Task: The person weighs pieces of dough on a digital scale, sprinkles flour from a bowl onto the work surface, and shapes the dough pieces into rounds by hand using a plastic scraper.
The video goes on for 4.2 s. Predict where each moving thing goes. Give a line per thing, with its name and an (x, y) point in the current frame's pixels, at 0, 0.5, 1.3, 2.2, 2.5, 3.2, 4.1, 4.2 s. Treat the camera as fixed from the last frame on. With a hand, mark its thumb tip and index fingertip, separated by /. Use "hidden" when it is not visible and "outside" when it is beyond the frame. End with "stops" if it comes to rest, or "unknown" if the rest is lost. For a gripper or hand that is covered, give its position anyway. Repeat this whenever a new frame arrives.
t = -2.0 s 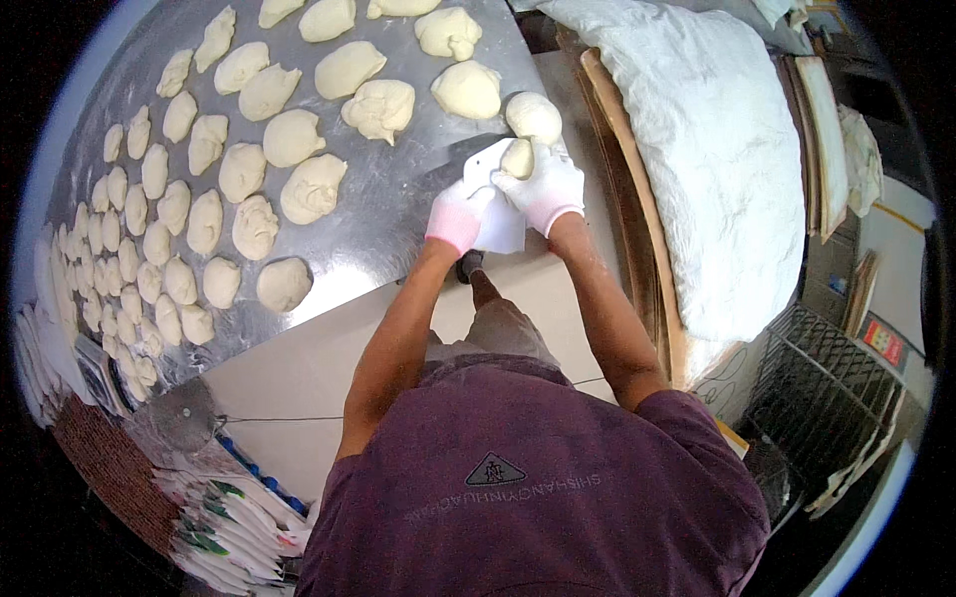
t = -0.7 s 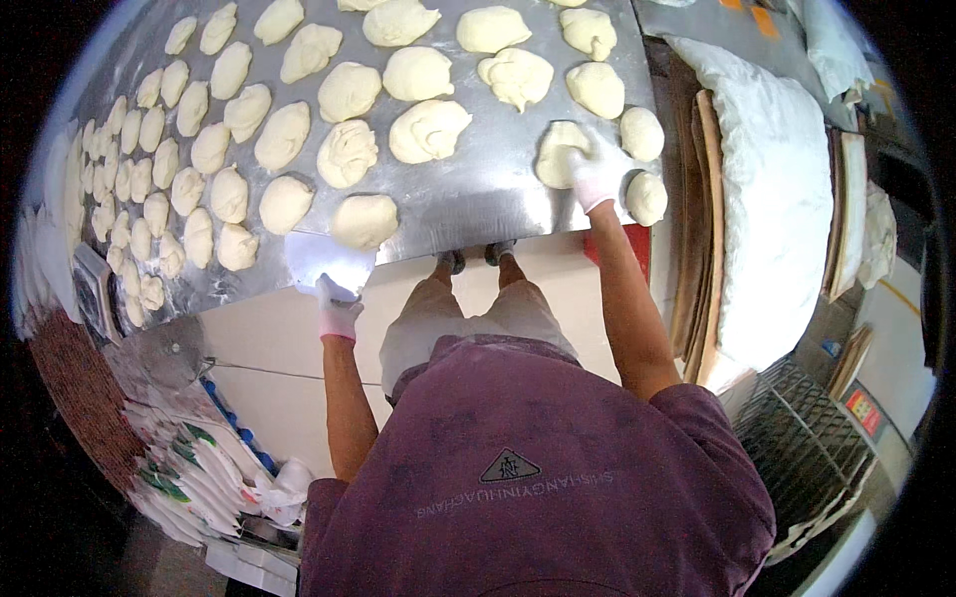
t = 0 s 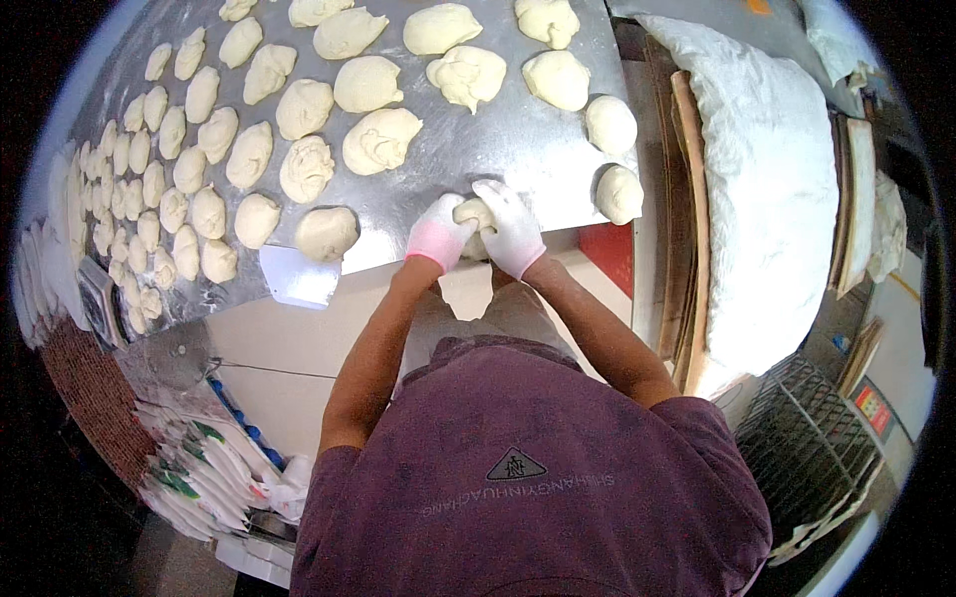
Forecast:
pale dough piece: (475, 224) (456, 215) (461, 216) (467, 187) (476, 192) (478, 175) (508, 188) (510, 196)
left hand: (445, 211)/(434, 193) (436, 208)/(421, 182) (437, 219)/(424, 190) (442, 182)/(447, 170) (459, 198)/(464, 186) (461, 179)/(446, 163) (475, 179)/(475, 169) (481, 187)/(485, 175)
right hand: (463, 217)/(456, 185) (444, 215)/(433, 182) (442, 209)/(425, 176) (452, 184)/(439, 144) (462, 196)/(452, 158) (460, 172)/(452, 142) (486, 185)/(475, 156) (483, 193)/(478, 166)

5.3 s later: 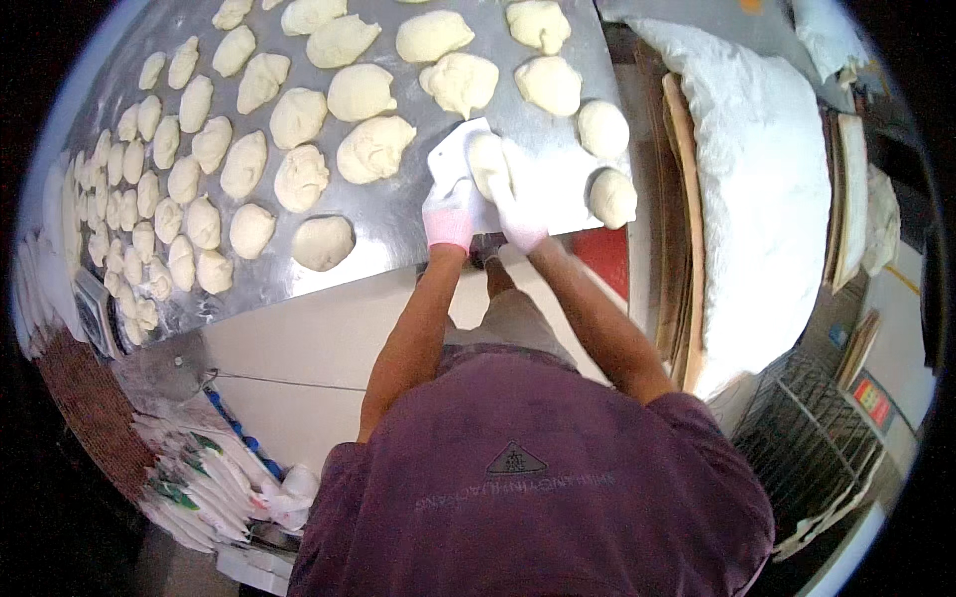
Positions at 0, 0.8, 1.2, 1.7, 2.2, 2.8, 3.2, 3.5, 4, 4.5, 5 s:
white plastic scraper: (460, 169) (293, 301) (368, 253) (293, 264) stops
pale dough piece: (488, 166) (573, 174) stops
pale dough piece: (321, 242) (321, 242) (431, 206) (441, 162) (445, 199) (446, 195) (441, 206) (434, 196) (440, 186) (466, 201) (463, 191)
left hand: (430, 201)/(431, 191) (273, 302)/(276, 290) (348, 275)/(349, 264) (290, 252)/(272, 236) (422, 208)/(421, 185) (423, 210)/(430, 179) (423, 215)/(411, 193) (415, 203)/(411, 187) (421, 184)/(417, 170) (437, 200)/(441, 188) (443, 188)/(439, 174)
right hand: (477, 179)/(486, 147) (484, 189)/(491, 158) (404, 201)/(412, 177) (432, 169)/(439, 141) (429, 201)/(435, 161) (430, 195)/(427, 154) (425, 216)/(422, 180) (421, 199)/(412, 165) (424, 192)/(420, 155) (449, 208)/(431, 170) (451, 195)/(445, 158)

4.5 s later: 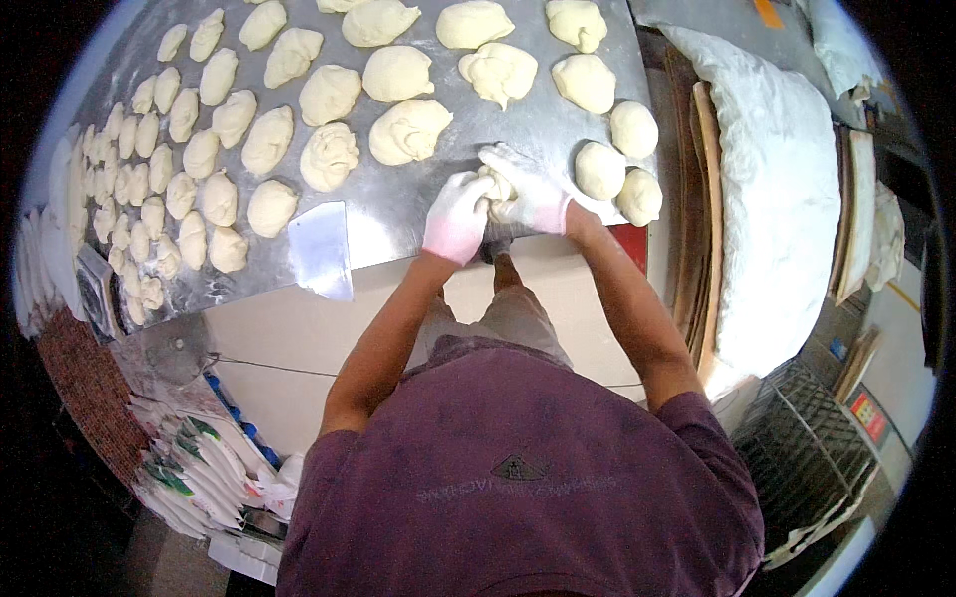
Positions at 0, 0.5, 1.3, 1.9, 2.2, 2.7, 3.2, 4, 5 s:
white plastic scraper: (320, 251) (320, 251) (320, 251) (323, 246) (347, 245) (479, 184) (456, 208) (371, 212) (325, 233)
pale dough piece: (496, 191) (492, 182) (509, 190) (492, 191) (498, 193) (505, 189) (551, 193) hidden (552, 186)
pale dough piece: (408, 131) (408, 131) (408, 131) (408, 131) (408, 131) (408, 131) (408, 131) (525, 161) (431, 173)
left hand: (465, 190)/(469, 178) (471, 178)/(466, 165) (487, 178)/(480, 174) (316, 251)/(271, 240) (331, 252)/(284, 254) (444, 204)/(438, 196) (421, 217)/(418, 208) (349, 223)/(350, 215) (395, 176)/(394, 161)
right hand: (476, 199)/(459, 159) (477, 185)/(473, 149) (498, 189)/(485, 160) (493, 213)/(484, 195) (500, 178)/(503, 147) (486, 183)/(498, 151) (512, 183)/(518, 160) (526, 143)/(500, 128) (420, 181)/(424, 144)

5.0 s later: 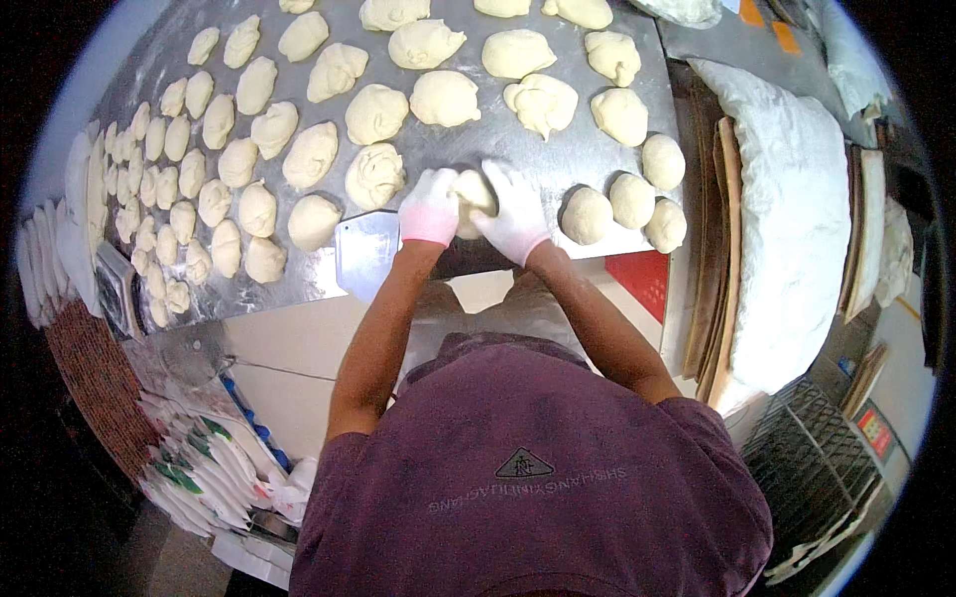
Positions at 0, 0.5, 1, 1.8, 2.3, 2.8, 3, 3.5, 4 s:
pale dough piece: (472, 200) (456, 237) (460, 200) (460, 208) (443, 203) (465, 219) (459, 212) (483, 221) (494, 232)
left hand: (436, 201)/(435, 187) (431, 222)/(433, 209) (434, 190)/(435, 176) (432, 193)/(424, 183) (424, 204)/(416, 189) (427, 207)/(429, 198) (439, 211)/(433, 202) (455, 216)/(457, 209) (441, 236)/(442, 229)
right hand: (460, 206)/(463, 171) (442, 224)/(438, 188) (442, 200)/(437, 164) (440, 208)/(435, 171) (434, 207)/(432, 169) (446, 216)/(432, 180) (448, 212)/(437, 179) (457, 221)/(447, 188) (479, 239)/(465, 211)

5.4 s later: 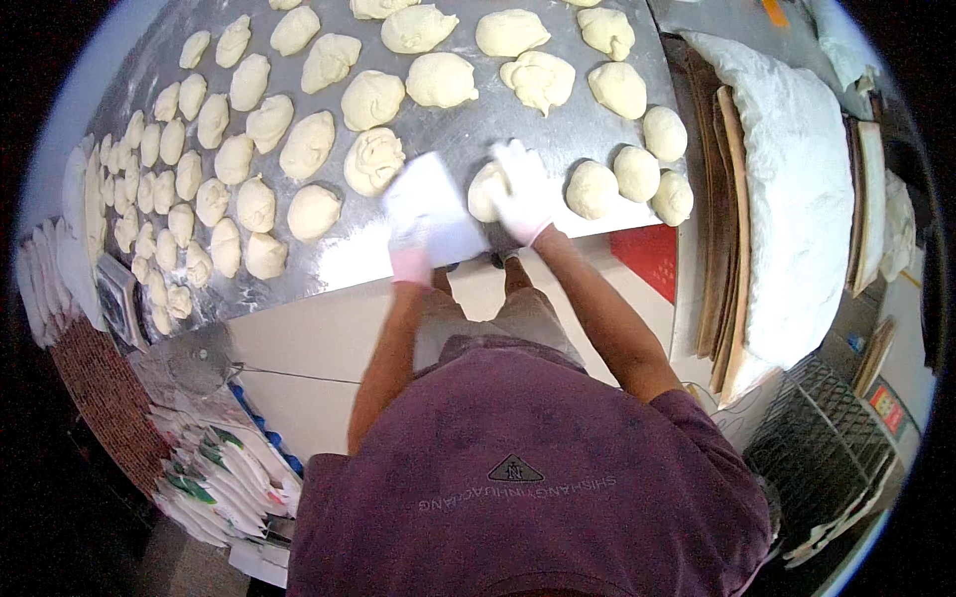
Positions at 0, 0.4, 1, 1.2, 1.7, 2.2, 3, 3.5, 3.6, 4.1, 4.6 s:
white plastic scraper: (435, 212) (382, 219) (429, 182) (375, 220) (363, 218) stops
pale dough piece: (488, 191) (544, 172) (547, 146) stops
pale dough piece: (373, 161) (373, 161) (456, 125) (480, 163) (435, 192) (443, 168) (459, 217) (447, 188) (451, 193) (457, 189) (457, 178)
left hand: (414, 214)/(417, 209) (352, 234)/(351, 224) (403, 196)/(404, 194) (359, 228)/(352, 223) (412, 204)/(392, 179) (428, 185)/(421, 162) (436, 226)/(429, 201) (425, 191)/(418, 179) (414, 190)/(406, 176) (437, 197)/(426, 181) (430, 172)/(424, 160)
right hand: (469, 187)/(476, 155) (535, 147)/(522, 138) (430, 140)/(444, 114) (470, 145)/(474, 130) (436, 204)/(424, 177) (434, 181)/(429, 145) (438, 221)/(433, 182) (434, 194)/(424, 161) (434, 201)/(420, 167) (441, 203)/(429, 169) (434, 181)/(417, 154)

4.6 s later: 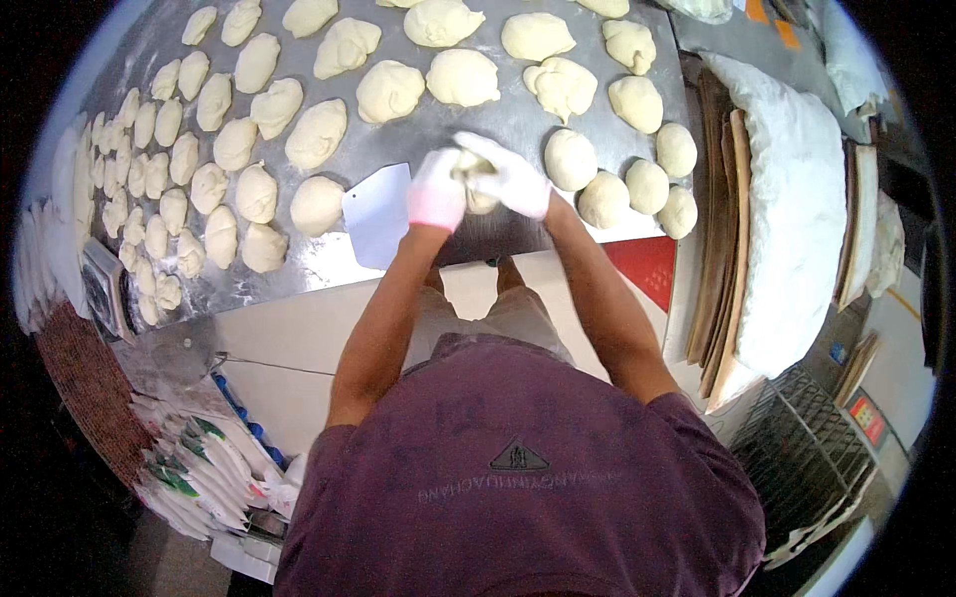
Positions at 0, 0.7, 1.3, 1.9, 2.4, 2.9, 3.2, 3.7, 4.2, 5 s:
white plastic scraper: (378, 215) (378, 215) (378, 215) (384, 216) (400, 241) (402, 213) (414, 218) (337, 216) (331, 218) (321, 218)
pale dough piece: (476, 181) (493, 192) (488, 182) (501, 203) (473, 178) (478, 196) (536, 208) stops
pale dough piece: (317, 204) (317, 204) (317, 204) (317, 204) (317, 204) (317, 204) (317, 204) (337, 173) (453, 157) (416, 174)
left hand: (448, 172)/(441, 159) (455, 183)/(455, 173) (460, 186)/(460, 178) (367, 236)/(348, 219) (371, 246)/(367, 237) (391, 219)/(390, 207) (380, 236)/(379, 234) (310, 229)/(312, 221) (306, 239)/(284, 225) (390, 194)/(388, 163)
right hand: (452, 181)/(435, 152) (466, 190)/(456, 148) (476, 188)/(470, 154) (474, 208)/(462, 194) (440, 208)/(434, 174) (465, 190)/(477, 154) (505, 198)/(502, 174) (366, 187)/(371, 142) (451, 146)/(467, 122) (407, 188)/(401, 146)

